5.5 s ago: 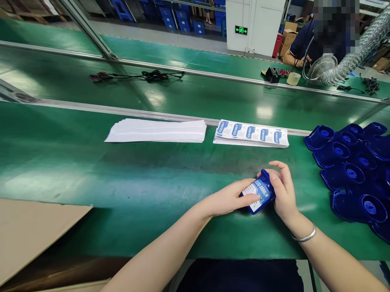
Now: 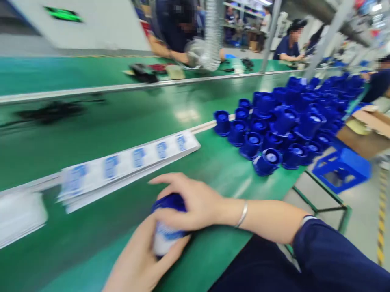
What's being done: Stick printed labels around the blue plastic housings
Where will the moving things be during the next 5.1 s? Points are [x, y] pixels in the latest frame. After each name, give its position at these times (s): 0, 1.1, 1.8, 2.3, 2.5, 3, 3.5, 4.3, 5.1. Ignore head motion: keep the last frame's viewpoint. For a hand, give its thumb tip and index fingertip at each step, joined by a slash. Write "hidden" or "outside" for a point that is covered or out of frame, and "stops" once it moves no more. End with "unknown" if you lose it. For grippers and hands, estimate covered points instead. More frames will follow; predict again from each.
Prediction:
blue plastic housing with label: [169, 225] [168, 237] [171, 223] outside hidden hidden hidden hidden hidden
strip of printed labels on backing paper: [134, 161] [134, 161] [134, 161] [134, 161] [134, 161] [134, 161] [134, 155] [149, 227] [145, 272]
left hand: [185, 229]/[177, 210] [190, 248]/[187, 213] [189, 236]/[169, 204] outside unknown
right hand: [143, 224]/[138, 184] [165, 204]/[164, 184] [180, 185]/[188, 169] [173, 194]/[175, 186] [166, 204]/[165, 197] [167, 206]/[162, 212] [158, 209]/[160, 214] [180, 187]/[181, 174] [203, 234]/[192, 240]

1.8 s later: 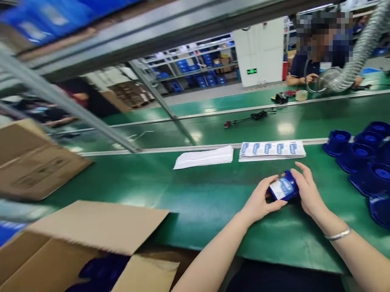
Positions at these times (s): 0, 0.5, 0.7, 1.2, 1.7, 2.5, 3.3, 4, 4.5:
blue plastic housing with label: [283, 187] [218, 174] [178, 181] [163, 181] stops
strip of printed labels on backing paper: [272, 149] [272, 149] [272, 149] [272, 149] [271, 141] [272, 182] [269, 201] stops
left hand: [286, 205]/[279, 178] [220, 173]/[213, 166] [182, 171]/[173, 173] [256, 154]/[257, 145] [257, 147]/[260, 148] [260, 189]/[255, 169] [249, 216]/[255, 213] [252, 208]/[251, 215] [252, 210]/[252, 216]
right hand: [290, 169]/[293, 163] [284, 173]/[282, 170] [278, 177]/[275, 173] [275, 179]/[271, 180] [270, 177]/[270, 181] [285, 172]/[288, 164] [292, 213]/[283, 211] [275, 210]/[279, 213] [272, 207]/[277, 212]

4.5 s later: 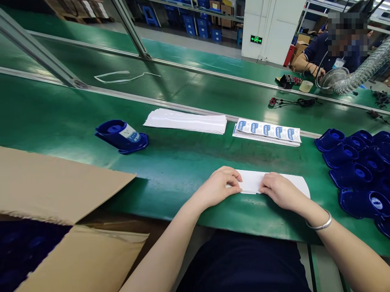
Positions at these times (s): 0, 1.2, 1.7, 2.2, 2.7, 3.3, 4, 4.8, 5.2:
strip of printed labels on backing paper: [262, 182] [260, 179] [252, 173] [254, 172] [254, 172] [253, 170] [255, 172] [255, 171] [257, 169]
left hand: [242, 189]/[240, 194] [239, 181]/[232, 186] [234, 173]/[227, 181] [234, 173]/[226, 179] [235, 173]/[226, 179] [233, 172]/[226, 177] [233, 172]/[224, 179] [232, 168]/[223, 175] [231, 161]/[224, 165]
right hand: [260, 188]/[264, 194] [270, 188]/[274, 192] [276, 184]/[280, 188] [282, 185]/[286, 188] [285, 187]/[287, 189] [284, 183]/[286, 188] [286, 183]/[289, 189] [284, 176]/[287, 180] [278, 171]/[282, 173]

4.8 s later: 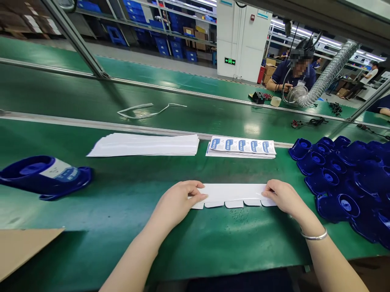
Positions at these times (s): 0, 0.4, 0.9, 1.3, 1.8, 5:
strip of printed labels on backing paper: [232, 195] [233, 191] [243, 182] [242, 181] [245, 173] [253, 158]
left hand: [206, 195]/[196, 205] [206, 187]/[197, 193] [216, 182]/[210, 186] [218, 180]/[211, 183] [211, 162]/[214, 157] [216, 159]/[222, 153]
right hand: [265, 193]/[268, 197] [259, 188]/[263, 189] [268, 175]/[271, 174] [267, 176]/[271, 177] [272, 168]/[275, 175] [251, 194]/[259, 181]

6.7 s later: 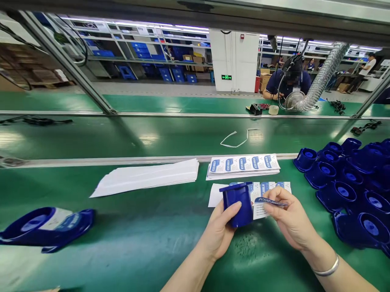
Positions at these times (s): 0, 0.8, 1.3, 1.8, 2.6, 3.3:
blue plastic housing: [237, 204] [244, 203] [247, 202] hidden hidden [247, 203]
left hand: [241, 200]/[242, 188] [248, 206]/[247, 184] [246, 205]/[240, 185] unknown
right hand: [264, 207]/[271, 204] [260, 214]/[265, 205] [258, 208]/[263, 201] stops

